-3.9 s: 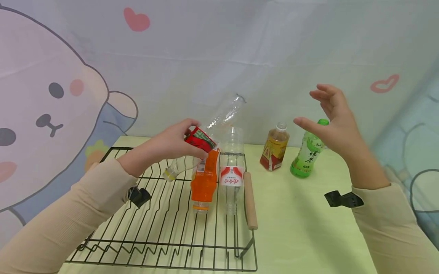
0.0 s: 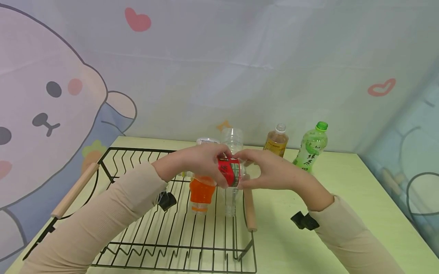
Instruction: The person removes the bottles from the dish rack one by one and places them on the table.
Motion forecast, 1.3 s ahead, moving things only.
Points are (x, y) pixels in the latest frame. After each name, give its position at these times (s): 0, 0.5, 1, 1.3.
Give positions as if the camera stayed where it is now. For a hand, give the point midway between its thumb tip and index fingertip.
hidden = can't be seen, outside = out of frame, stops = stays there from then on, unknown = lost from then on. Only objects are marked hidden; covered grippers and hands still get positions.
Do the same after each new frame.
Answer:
clear cola bottle with red label: (237, 171) (240, 170) (248, 166) hidden
left hand: (228, 171) (229, 168) (224, 157) unknown
right hand: (232, 170) (237, 169) (246, 165) unknown

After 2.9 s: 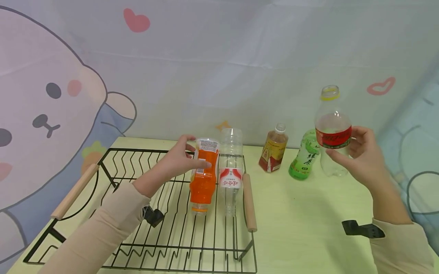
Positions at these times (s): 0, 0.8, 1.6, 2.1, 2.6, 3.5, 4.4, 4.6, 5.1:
clear cola bottle with red label: (334, 137) (355, 139) (348, 155) (347, 159) (345, 160) stops
orange drink bottle: (204, 177) (204, 177) (204, 177) (204, 176) (204, 176) (203, 174) (200, 156) (201, 153) (201, 145)
left hand: (202, 150) (198, 163) (200, 171) (201, 174) (203, 175) (202, 174) (198, 161) (197, 157) (196, 149)
right hand: (328, 141) (345, 143) (337, 154) (336, 159) (336, 160) (336, 159) (357, 152) (362, 148) (367, 137)

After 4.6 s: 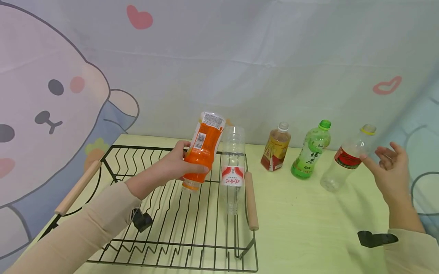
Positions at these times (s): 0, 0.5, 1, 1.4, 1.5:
orange drink bottle: (203, 151) (203, 143) (209, 139) (216, 137) hidden
left hand: (199, 155) (198, 147) (202, 143) (210, 142) unknown
right hand: (366, 148) (371, 137) (352, 129) (329, 123) unknown

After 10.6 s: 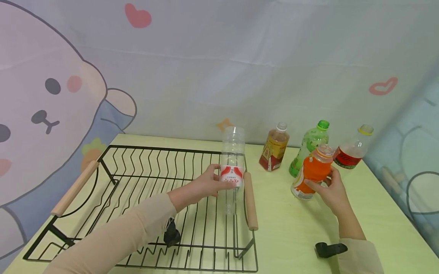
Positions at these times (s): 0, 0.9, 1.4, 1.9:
clear water bottle with red and white label: (232, 170) (232, 158) (233, 155) hidden
left hand: (226, 172) (226, 162) (226, 157) unknown
right hand: (309, 168) (329, 158) (327, 141) unknown

